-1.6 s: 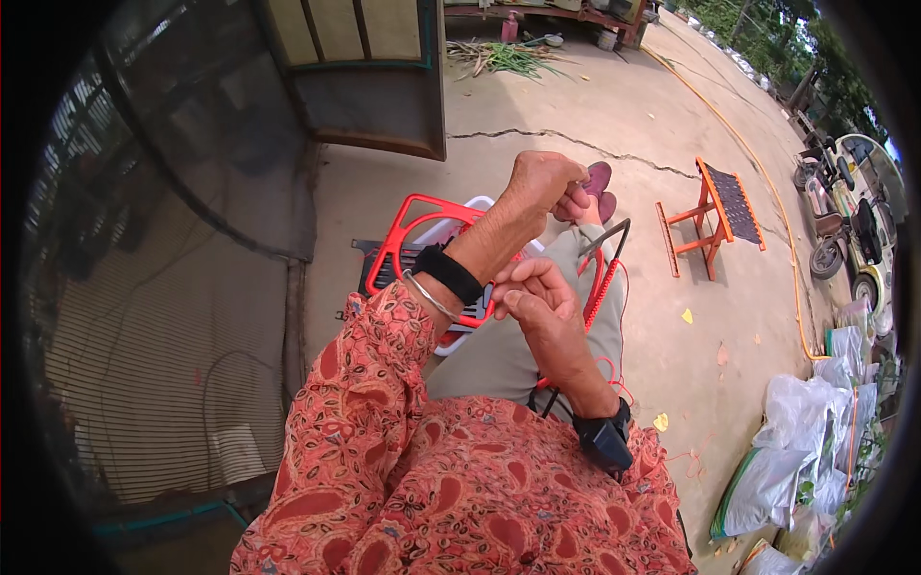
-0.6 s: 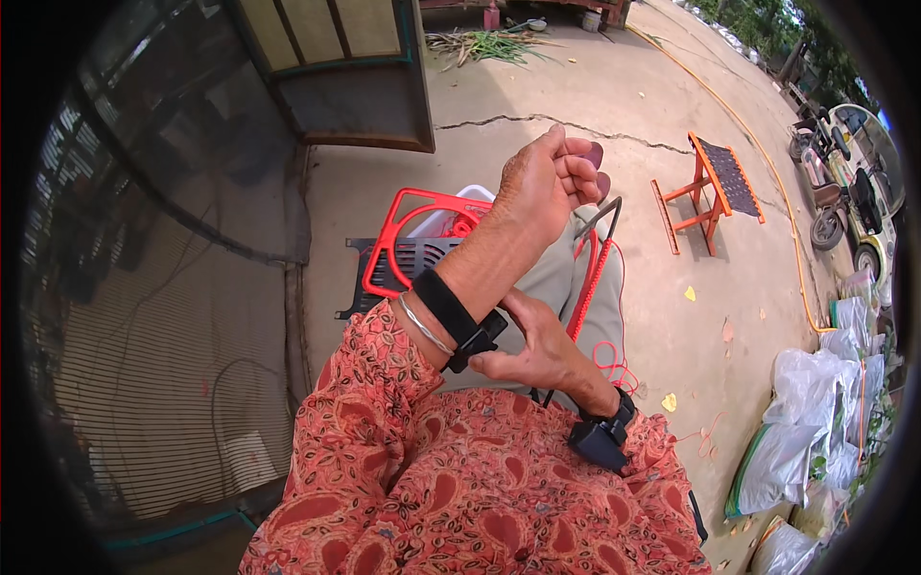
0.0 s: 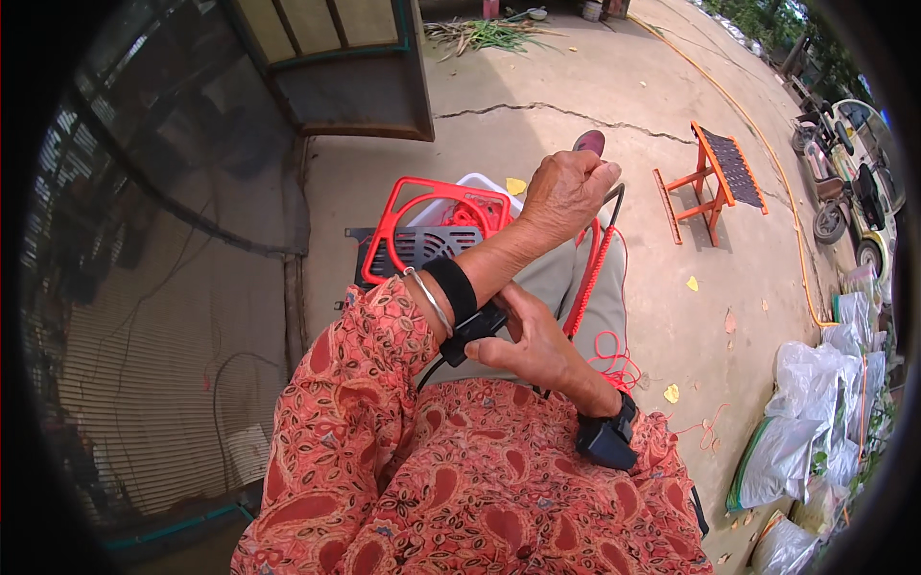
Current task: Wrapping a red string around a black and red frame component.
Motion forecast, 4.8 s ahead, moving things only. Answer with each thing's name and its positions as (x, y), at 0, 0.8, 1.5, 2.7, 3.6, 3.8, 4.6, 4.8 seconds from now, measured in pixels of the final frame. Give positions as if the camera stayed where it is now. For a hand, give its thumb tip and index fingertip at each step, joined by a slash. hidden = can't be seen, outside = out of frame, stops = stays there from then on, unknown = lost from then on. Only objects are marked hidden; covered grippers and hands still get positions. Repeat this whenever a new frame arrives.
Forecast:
left hand: (606, 160)/(596, 181) (522, 101)/(544, 112) (500, 115)/(520, 122) (546, 252)/(543, 248) (567, 269)/(556, 271) (562, 246)/(553, 239) (579, 225)/(572, 212) (578, 233)/(575, 232)
right hand: (473, 353)/(464, 283) (481, 300)/(495, 261) (475, 316)/(475, 292) (461, 338)/(467, 320) (523, 273)/(522, 254) (541, 302)/(542, 279) (488, 340)/(475, 319) (491, 321)/(491, 302)

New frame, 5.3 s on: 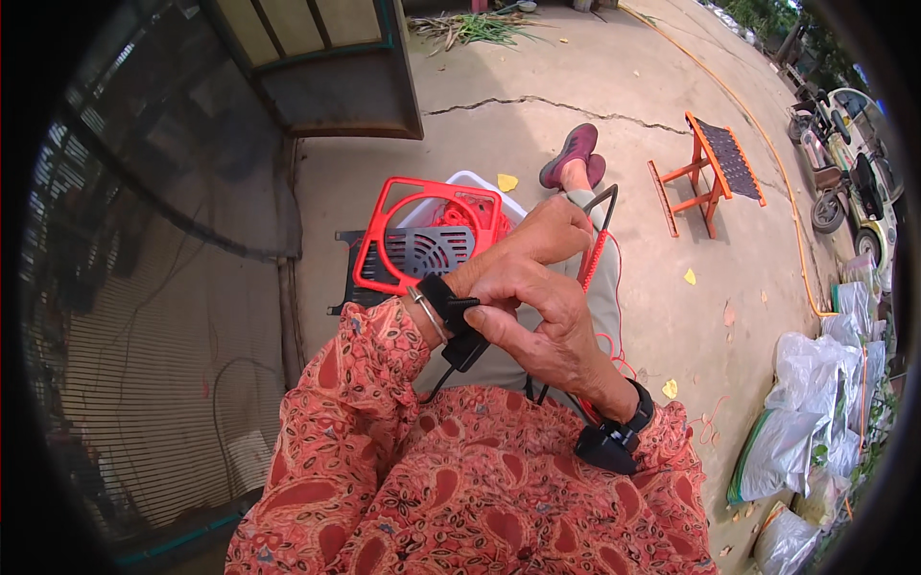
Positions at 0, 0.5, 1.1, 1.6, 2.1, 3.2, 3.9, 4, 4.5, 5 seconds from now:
left hand: (586, 237)/(584, 238) (628, 162)/(634, 180) (603, 176)/(596, 190) (585, 238)/(581, 229) (567, 267)/(566, 261) (568, 295)/(571, 281) (590, 285)/(584, 270) (591, 287)/(585, 272) (580, 305)/(575, 287) (587, 378)/(599, 354)
right hand: (478, 317)/(479, 302) (493, 333)/(478, 260) (479, 348)/(467, 318) (480, 334)/(456, 318) (490, 376)/(464, 370) (480, 433)/(449, 421) (447, 327)/(454, 319) (446, 321)/(455, 316) (423, 326)/(442, 327) (420, 314)/(440, 317)

